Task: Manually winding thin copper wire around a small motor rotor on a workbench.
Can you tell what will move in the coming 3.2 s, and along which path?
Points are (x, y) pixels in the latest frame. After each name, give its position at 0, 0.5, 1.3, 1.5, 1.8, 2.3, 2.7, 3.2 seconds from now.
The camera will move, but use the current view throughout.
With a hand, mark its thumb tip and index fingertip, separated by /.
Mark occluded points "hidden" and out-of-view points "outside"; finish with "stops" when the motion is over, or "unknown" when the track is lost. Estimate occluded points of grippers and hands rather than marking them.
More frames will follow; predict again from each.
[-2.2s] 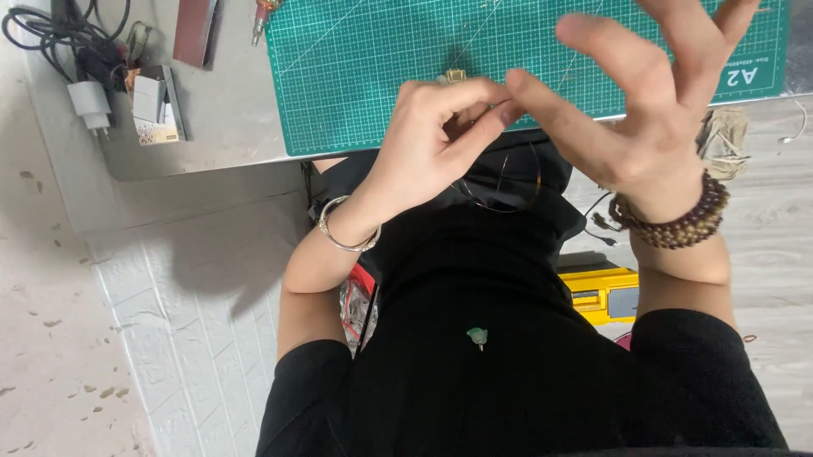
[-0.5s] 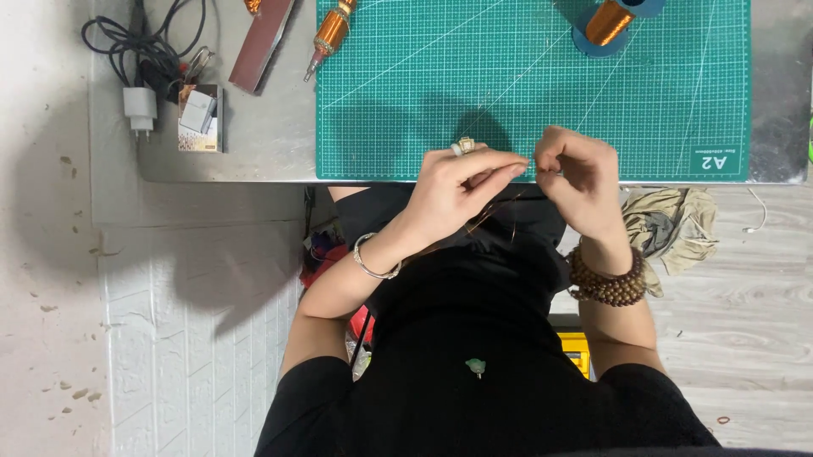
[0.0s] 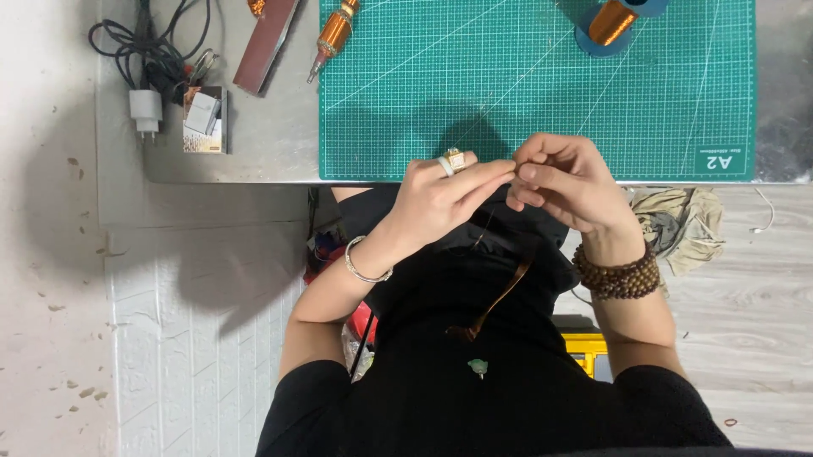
thin copper wire strand: (506, 292) (466, 241) (496, 194) (495, 189) (501, 201) (516, 198) (538, 191) (539, 191)
left hand: (500, 174)/(512, 166) (481, 197)/(490, 194) (479, 193)/(493, 185) (478, 194)/(490, 187) (481, 201)/(492, 195) (467, 210)/(470, 202) (442, 206)/(443, 195) (443, 195)/(444, 178)
right hand: (515, 172)/(518, 178) (508, 198)/(508, 196) (499, 194)/(494, 193) (502, 191)/(498, 192) (504, 201)/(512, 216) (591, 181)/(587, 196) (675, 177)/(667, 183) (646, 205)/(630, 205)

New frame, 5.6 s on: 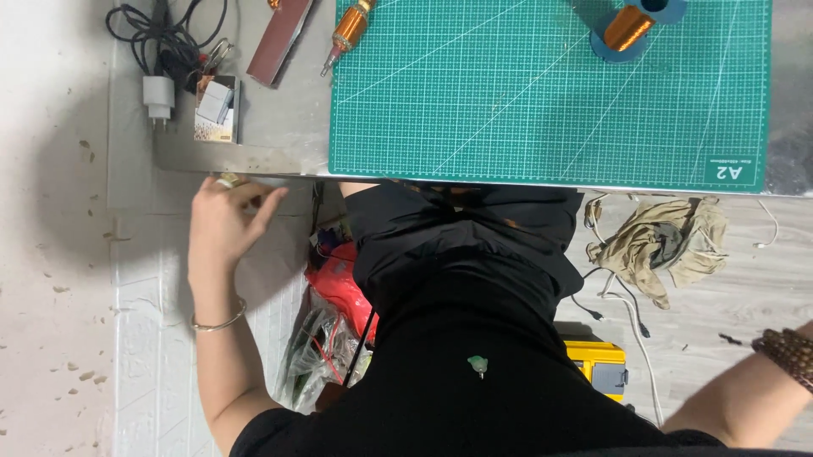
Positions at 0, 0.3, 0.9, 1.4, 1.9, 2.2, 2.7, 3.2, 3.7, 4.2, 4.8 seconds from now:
thin copper wire strand: (508, 188) (550, 190) (502, 153) (479, 147) (488, 162) (464, 152) (452, 138) (494, 112) (462, 137) (488, 127) (468, 144)
left hand: (287, 193)/(273, 203) (315, 173)/(310, 188) (495, 168)/(503, 143) (464, 118)/(474, 111) (488, 155)/(492, 148) (444, 97)/(454, 90) (396, 45)/(411, 45) (493, 139)/(499, 130) (458, 106)/(464, 98) (480, 132)/(484, 122) (457, 111)/(467, 109)

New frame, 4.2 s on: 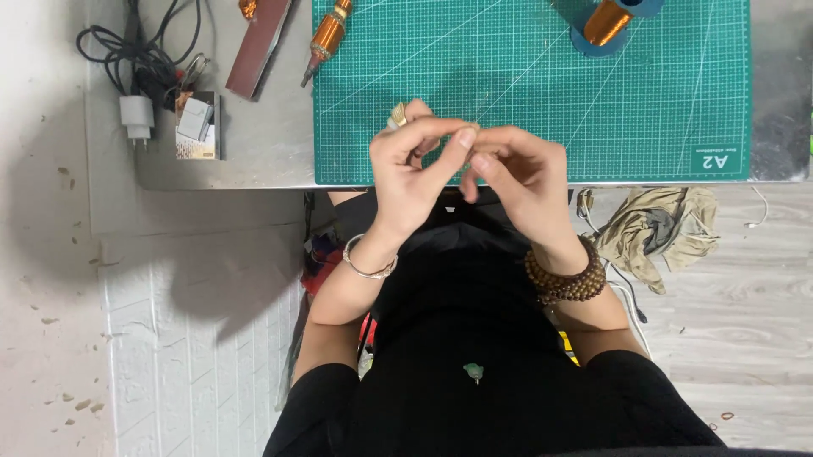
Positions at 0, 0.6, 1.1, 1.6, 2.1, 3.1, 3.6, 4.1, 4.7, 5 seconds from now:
copper-wound motor rotor: (328, 36) (328, 36) (328, 36) (328, 36) (326, 39) (417, 63) (427, 69) (431, 73) stops
thin copper wire strand: (478, 131) (458, 148) (471, 152) (455, 173) (446, 169) (467, 261) (447, 269) (457, 267) (448, 266) (449, 266)
left hand: (470, 136)/(473, 126) (444, 116)/(455, 113) (472, 164)/(474, 155) (359, 32)/(343, 11) (338, 49)/(321, 34) (402, 76)/(420, 36) (418, 85)/(435, 55) (437, 94)/(440, 58) (436, 90)/(444, 63) (439, 91)/(444, 66)
right hand: (468, 159)/(458, 146) (477, 163)/(462, 173) (473, 167)/(468, 177) (464, 166)/(454, 179) (460, 162)/(447, 172) (451, 134)/(439, 141) (460, 137)/(446, 153) (456, 136)/(447, 158) (458, 142)/(449, 164) (456, 143)/(447, 163)

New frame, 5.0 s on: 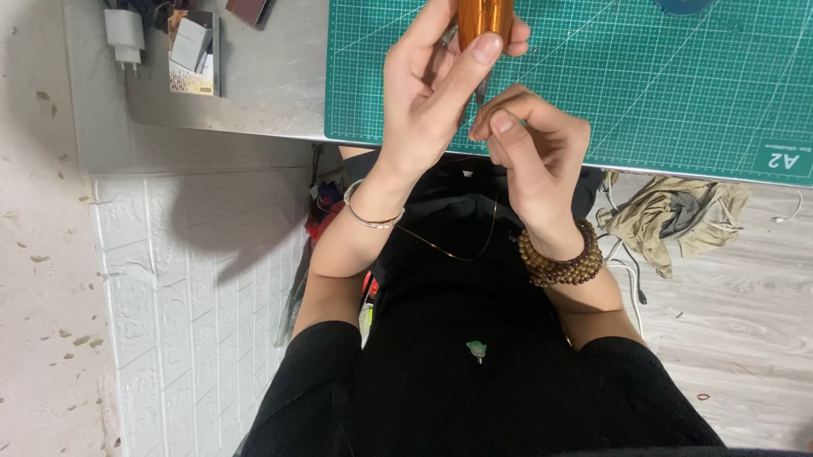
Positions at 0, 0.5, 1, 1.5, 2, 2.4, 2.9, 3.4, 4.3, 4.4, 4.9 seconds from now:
copper-wound motor rotor: (484, 19) (487, 28) (483, 39) (480, 42) (477, 42) (473, 42) (477, 45) (483, 54) (479, 58) stops
thin copper wire strand: (467, 258) (474, 274) (487, 229) (486, 225) (481, 222) (484, 229) (486, 238) stops
left hand: (489, 45)/(501, 9) (493, 56)/outside (494, 71)/outside (490, 74)/outside (487, 74)/outside (484, 73)/outside (485, 78)/(467, 1) (470, 75)/(475, 7) (466, 79)/(465, 8) stops
right hand: (497, 113)/(481, 135) (499, 106)/(481, 130) (486, 103)/(476, 112) (484, 83)/(489, 95) (487, 106)/(482, 115) (490, 105)/(492, 105) (497, 105)/(494, 121) (499, 113)/(497, 125) (505, 123)/(503, 128) (506, 123)/(504, 126) (499, 115)/(502, 117)

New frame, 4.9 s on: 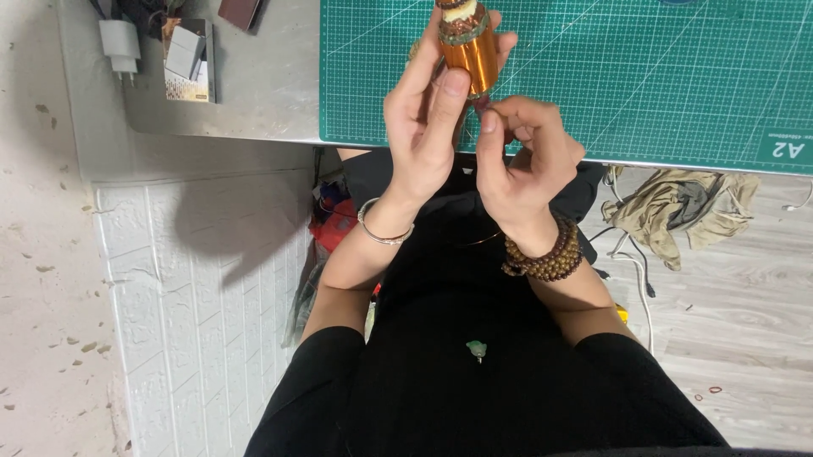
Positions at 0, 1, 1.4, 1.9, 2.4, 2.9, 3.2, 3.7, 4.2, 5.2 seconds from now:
copper-wound motor rotor: (469, 58) (465, 57) (430, 20) (428, 17) (420, 23) stops
thin copper wire strand: (485, 239) (489, 237) (490, 227) (476, 194) (477, 178) (475, 185) (469, 186) (471, 191) (457, 187) (535, 135)
left hand: (458, 81)/(454, 8) (458, 81)/(456, 9) (426, 48)/outside (431, 28)/outside (478, 130)/(485, 123) (477, 136)/(487, 136) (474, 118)/(477, 123) (469, 126)/(468, 130) (413, 101)/(401, 105) (524, 140)/(533, 123)
right hand: (493, 111)/(497, 113) (499, 108)/(500, 109) (507, 114)/(504, 119) (509, 108)/(504, 117) (489, 136)/(484, 139) (488, 146)/(482, 154) (490, 147)/(490, 156) (489, 143)/(483, 148) (514, 148)/(508, 154) (532, 134)/(516, 142)

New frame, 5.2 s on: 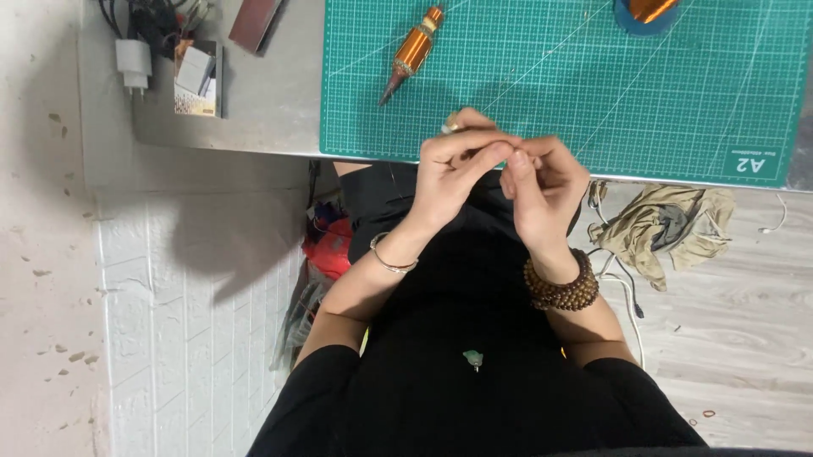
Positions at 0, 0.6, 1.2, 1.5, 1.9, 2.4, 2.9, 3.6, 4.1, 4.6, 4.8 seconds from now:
copper-wound motor rotor: (414, 49) (414, 49) (414, 49) (414, 49) (409, 45) (443, 44) (436, 43) (436, 41) (458, 54) (463, 62) (467, 65)
thin copper wire strand: (518, 145) (454, 191) (449, 128) (436, 206) (426, 211) (446, 208) (445, 258) (458, 228) (484, 237) (483, 242) (483, 245)
left hand: (508, 149)/(516, 133) (472, 132)/(480, 127) (418, 98)/(424, 96) (393, 33)/(397, 41) (424, 55)/(409, 35) (442, 64)/(460, 30) (435, 60)/(458, 31) (449, 61)/(461, 30) (465, 80)/(472, 29) (472, 91)/(470, 32) (478, 94)/(474, 36)
right hand: (516, 145)/(502, 152) (485, 177)/(488, 132) (478, 150)/(463, 150) (483, 141)/(470, 143) (469, 139)/(455, 141) (464, 144)/(447, 146) (480, 162)/(465, 169) (488, 210)/(473, 208) (514, 148)/(507, 140) (502, 141)/(500, 128) (499, 133)/(501, 121)

